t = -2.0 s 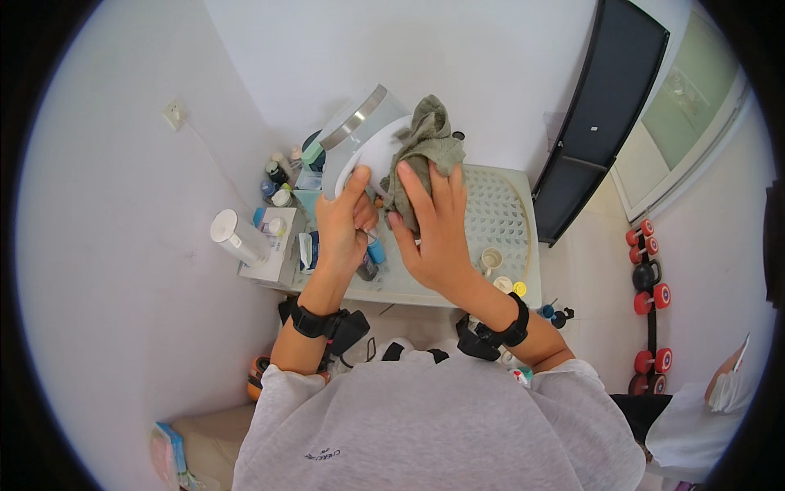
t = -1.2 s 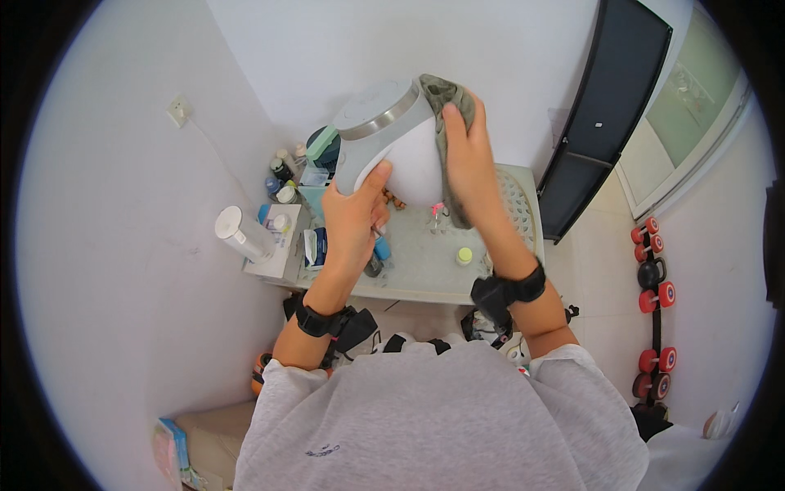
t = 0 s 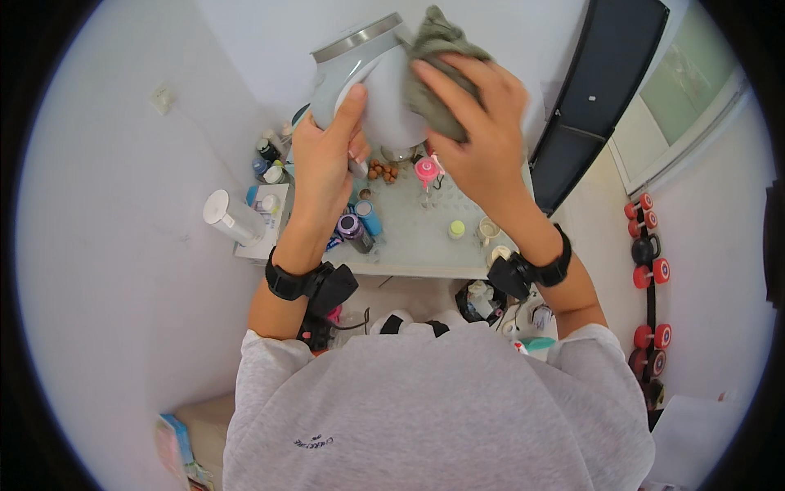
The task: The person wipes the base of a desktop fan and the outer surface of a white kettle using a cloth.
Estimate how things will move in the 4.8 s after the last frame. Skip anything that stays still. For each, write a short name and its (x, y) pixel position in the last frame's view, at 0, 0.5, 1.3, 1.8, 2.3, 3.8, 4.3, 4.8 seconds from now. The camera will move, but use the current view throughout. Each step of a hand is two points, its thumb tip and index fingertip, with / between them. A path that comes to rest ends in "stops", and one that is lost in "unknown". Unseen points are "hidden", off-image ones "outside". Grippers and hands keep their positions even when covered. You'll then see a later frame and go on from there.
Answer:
white and grey kettle: (378, 83) (364, 57) (368, 60) (369, 75) (378, 90) (390, 101) (370, 100) (358, 96)
olive green cloth: (439, 74) (413, 73) (430, 99) (441, 116) (446, 129) (457, 131) (413, 144) (405, 109)
left hand: (356, 85)/(354, 110) (332, 75)/(335, 100) (328, 80)/(340, 100) (326, 99)/(336, 127) (334, 116)/(342, 139) (391, 113)/(377, 88) (347, 105)/(373, 95) (338, 104)/(367, 94)
right hand: (429, 136)/(417, 86) (412, 129)/(408, 75) (396, 147)/(416, 83) (424, 94)/(444, 59) (433, 83)/(428, 64) (429, 131)/(461, 91) (422, 162)/(418, 126) (394, 117)/(403, 85)

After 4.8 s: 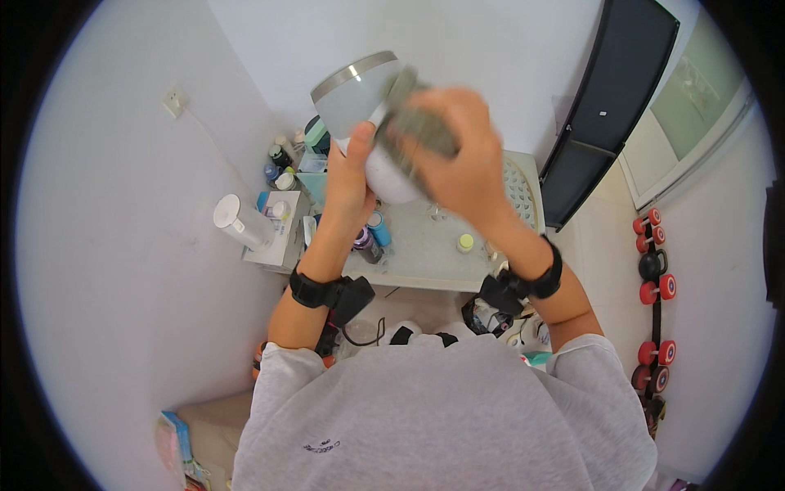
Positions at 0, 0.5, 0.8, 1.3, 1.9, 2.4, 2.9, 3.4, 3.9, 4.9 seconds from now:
white and grey kettle: (368, 113) (372, 123) (370, 129) (361, 140) (369, 136) (363, 136) (353, 154) (374, 172) (407, 172) (420, 177)
olive green cloth: (415, 129) (455, 109) (464, 119) (437, 156) (457, 138) (430, 147) (424, 188) (479, 155) (482, 126) (474, 131)
left hand: (348, 121)/(377, 111) (333, 122)/(371, 108) (317, 123)/(371, 107) (309, 140)/(363, 118) (312, 137)/(370, 115) (302, 140)/(360, 113) (293, 164)/(351, 127) (331, 188)/(376, 149) (395, 182)/(392, 143) (371, 178)/(384, 131)
right hand: (404, 136)/(414, 105) (453, 87)/(462, 69) (457, 104)/(469, 73) (415, 178)/(432, 116) (431, 176)/(436, 128) (424, 166)/(434, 122) (423, 206)/(420, 163) (462, 171)/(474, 122) (444, 154)/(457, 108) (469, 151)/(447, 142)

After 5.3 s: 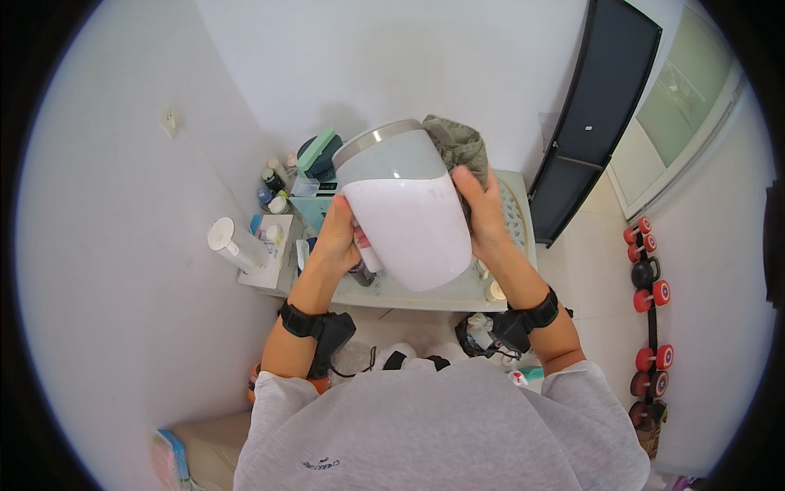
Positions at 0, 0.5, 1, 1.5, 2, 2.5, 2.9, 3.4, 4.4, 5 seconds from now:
white and grey kettle: (404, 203) (375, 190) (396, 168) (412, 168) (391, 156) (379, 131) (364, 106) (361, 149) (400, 180) (413, 166)
olive green cloth: (460, 150) (445, 215) (361, 299) (480, 158) (453, 207) (408, 223) (509, 149) (397, 167) (462, 218) (444, 244)
left hand: (333, 193)/(376, 186) (310, 178)/(336, 165) (346, 160)/(326, 154) (370, 177)/(350, 143) (337, 154)/(326, 132) (328, 133)/(314, 114) (289, 116)/(289, 94) (340, 146)/(323, 139) (332, 156)/(360, 146) (370, 176)/(353, 140)
right hand: (462, 162)/(449, 144) (452, 227)/(446, 186) (383, 311)/(370, 297) (477, 136)/(472, 117) (452, 165)/(448, 156) (415, 235)/(404, 208) (504, 159)/(540, 129) (410, 205)/(400, 157) (414, 160)/(393, 173) (441, 186)/(400, 184)

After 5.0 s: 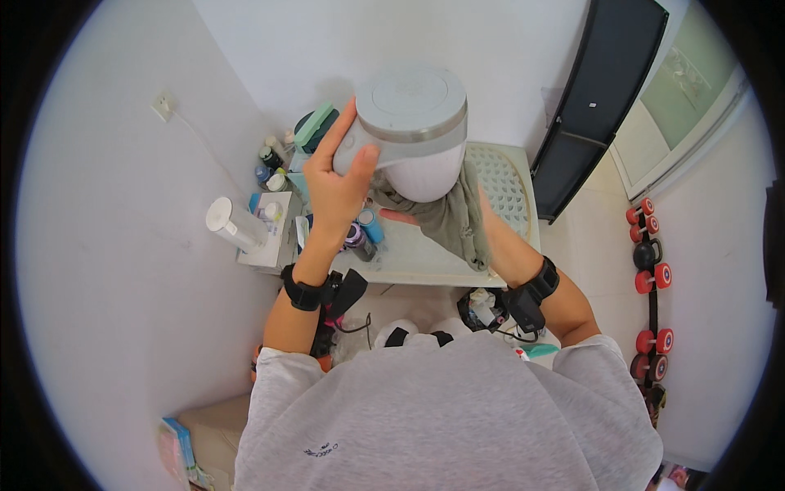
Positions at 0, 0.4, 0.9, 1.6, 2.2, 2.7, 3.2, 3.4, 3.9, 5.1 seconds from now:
white and grey kettle: (415, 133) (386, 121) (382, 108) (421, 123) (430, 92) (403, 107) (404, 129) (404, 135) (386, 140) (389, 112)
olive green cloth: (448, 215) (453, 208) (423, 119) (435, 214) (399, 147) (392, 170) (410, 202) (413, 185) (465, 157) (377, 195)
left hand: (370, 143)/(351, 107) (335, 140)/(319, 109) (369, 118)/(337, 99) (366, 134)/(360, 99) (343, 170)/(351, 100) (336, 175)/(344, 112) (394, 163)/(388, 138) (386, 149)/(396, 138) (313, 131)/(346, 112) (373, 182)/(308, 122)
right hand: (444, 155)/(401, 153) (462, 162)/(425, 159) (412, 137)/(459, 88) (413, 169)/(385, 166) (413, 191)/(421, 136) (411, 212)/(383, 160) (421, 216)/(399, 173) (425, 199)/(401, 161) (461, 171)/(478, 139) (368, 216)/(373, 193)

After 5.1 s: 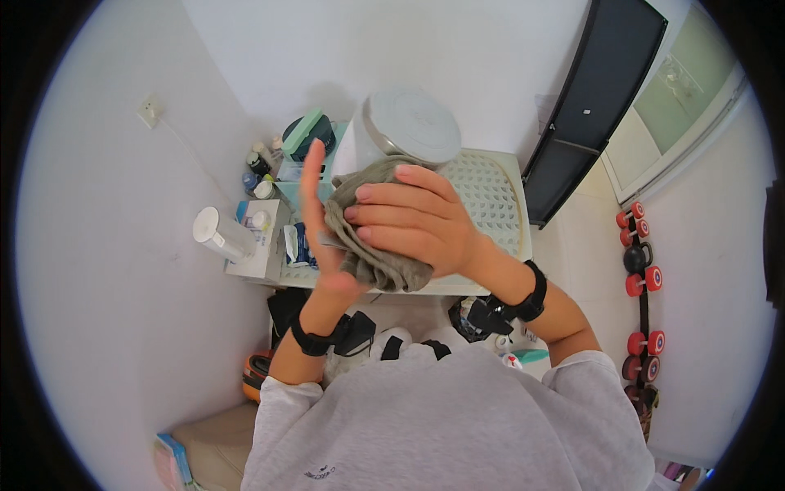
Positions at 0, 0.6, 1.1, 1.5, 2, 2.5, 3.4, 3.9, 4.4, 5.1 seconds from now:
white and grey kettle: (392, 135) (402, 109) (353, 123) (340, 112) (372, 131) (396, 124) (453, 130) (477, 179) (504, 246) (319, 164)
olive green cloth: (378, 227) (407, 179) (403, 141) (456, 156) (447, 136) (445, 186) (485, 176) (505, 247) (444, 260) (436, 181)
left hand: (377, 217)/(301, 144) (337, 162)/(349, 132) (321, 132)/(318, 116) (246, 125)/(283, 131) (317, 143)/(308, 105) (330, 118)/(343, 94) (418, 137)/(387, 127) (407, 169)/(432, 179) (411, 179)/(409, 252) (261, 159)/(285, 170)
right hand: (368, 248)/(375, 226) (407, 213)/(402, 169) (408, 190)/(400, 135) (449, 167)/(447, 140) (438, 134)/(423, 114) (469, 129)/(420, 126) (508, 193)/(518, 154) (499, 170)/(459, 180) (493, 220)/(447, 240) (427, 198)/(433, 165)

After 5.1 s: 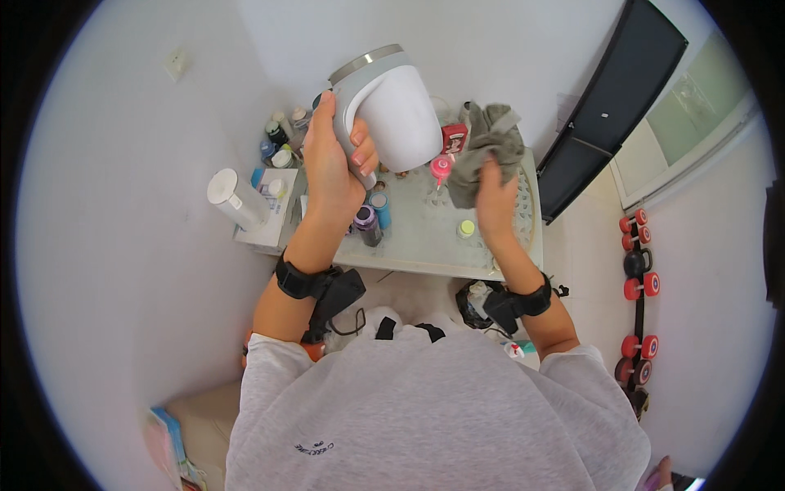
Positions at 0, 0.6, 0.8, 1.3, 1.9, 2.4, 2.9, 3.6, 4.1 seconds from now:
white and grey kettle: (390, 110) (347, 101) (346, 97) (335, 91) (356, 95) (368, 107) (362, 134) (378, 69) (361, 122)
olive green cloth: (485, 150) (411, 136) (386, 134) (392, 118) (406, 125) (450, 105) (388, 73) (388, 192) (435, 120)
left hand: (331, 96)/(354, 111) (320, 98)/(315, 90) (305, 99)/(305, 95) (304, 102)/(304, 92) (325, 100)/(323, 82) (356, 139)/(323, 88) (377, 178)/(347, 103) (275, 94)/(326, 64) (276, 97)/(277, 152)
right hand: (477, 163)/(480, 136) (381, 144)/(412, 111) (358, 153)/(394, 109) (383, 103)/(408, 84) (420, 77)/(408, 90) (469, 76)/(475, 74) (387, 93)/(387, 52) (408, 137)/(399, 139) (434, 103)/(381, 105)

